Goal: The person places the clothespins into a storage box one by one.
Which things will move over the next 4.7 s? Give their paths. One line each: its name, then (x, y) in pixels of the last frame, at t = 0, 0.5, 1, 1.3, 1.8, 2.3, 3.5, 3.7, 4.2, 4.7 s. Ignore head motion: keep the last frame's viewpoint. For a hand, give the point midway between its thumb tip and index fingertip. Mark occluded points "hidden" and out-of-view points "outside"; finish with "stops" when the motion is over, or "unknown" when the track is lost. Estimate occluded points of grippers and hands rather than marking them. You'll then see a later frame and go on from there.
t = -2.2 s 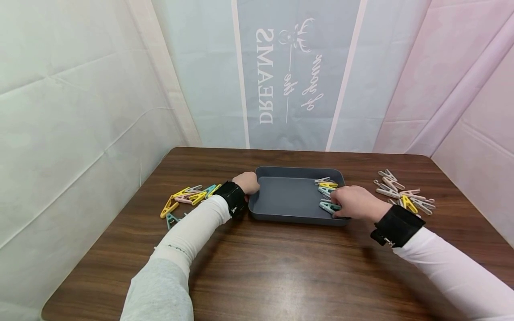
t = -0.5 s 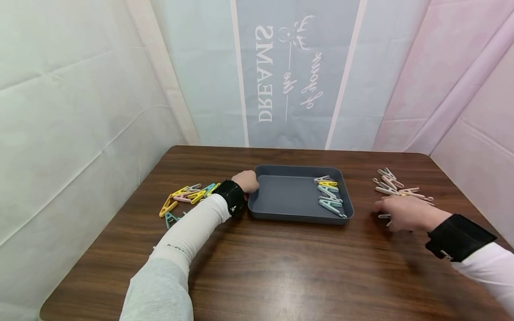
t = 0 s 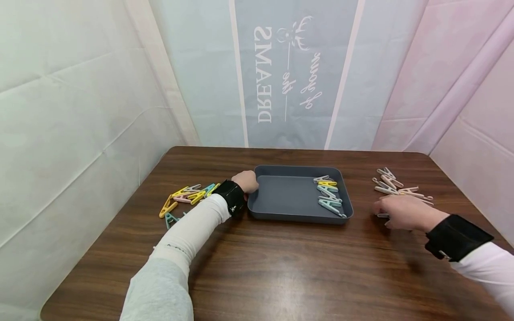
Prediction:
light gray clothespin: (384, 215) (375, 196) (332, 196) (319, 201) (319, 208) (323, 211) (332, 212) stops
right hand: (389, 222) (375, 201) (332, 200) (319, 205) (325, 212) (330, 214) (373, 201) (392, 203) (415, 223) (415, 227)

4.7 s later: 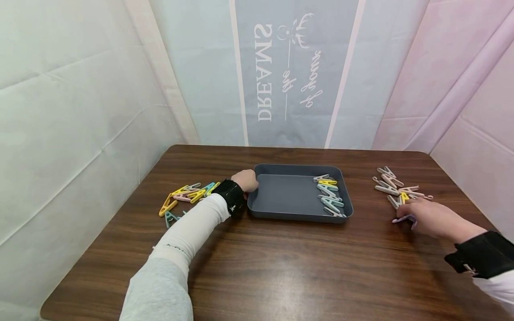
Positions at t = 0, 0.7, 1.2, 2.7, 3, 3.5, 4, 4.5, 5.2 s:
purple clothespin: (407, 218) (402, 215) (374, 187) (298, 174) (302, 177) (310, 178) stops
right hand: (415, 226) (408, 224) (379, 194) (307, 178) (310, 179) (314, 172) (354, 156) (384, 181) (385, 187)

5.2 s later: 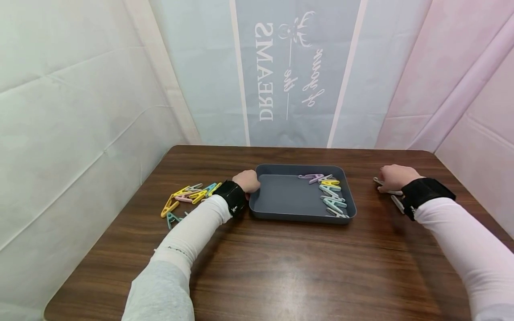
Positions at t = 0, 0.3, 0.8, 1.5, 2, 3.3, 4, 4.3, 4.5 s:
off-white clothespin with hook: (385, 185) (376, 178) (342, 161) (307, 176) (302, 185) (306, 187) (310, 186) stops
right hand: (389, 187) (382, 182) (348, 167) (315, 180) (308, 190) (311, 189) (366, 177) (398, 192) (407, 200)

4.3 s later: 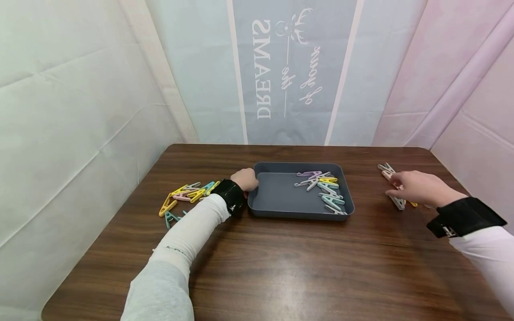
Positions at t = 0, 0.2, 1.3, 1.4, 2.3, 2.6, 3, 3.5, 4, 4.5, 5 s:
light gray clothespin: (398, 202) (398, 202) (398, 202) (397, 202) (383, 188) (363, 189) (340, 189) (309, 189) (310, 190) (309, 192) (313, 191)
right hand: (395, 190) (404, 197) (397, 198) (396, 199) (385, 192) (359, 181) (330, 179) (311, 192) (314, 196) (314, 196) (328, 179)

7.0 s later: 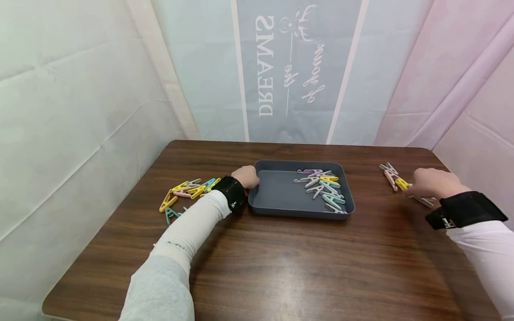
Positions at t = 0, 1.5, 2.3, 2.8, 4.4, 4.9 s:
yellow clothespin: (403, 185) (315, 200) stops
light gray clothespin: (424, 201) (424, 201) (424, 201) (424, 201) (424, 201) (406, 186)
right hand: (419, 194) (325, 200) (325, 200) (330, 197) unknown

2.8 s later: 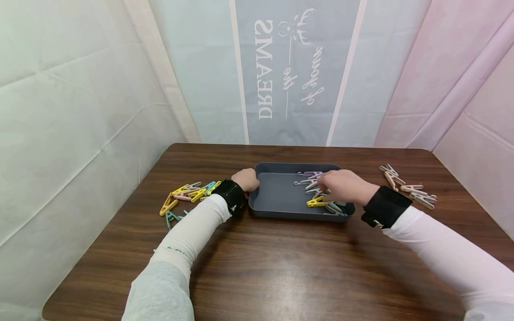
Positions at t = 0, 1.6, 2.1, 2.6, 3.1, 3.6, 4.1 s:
light gray clothespin: (423, 200) (423, 200) (406, 186) (392, 174) (324, 176) (296, 186) (301, 190)

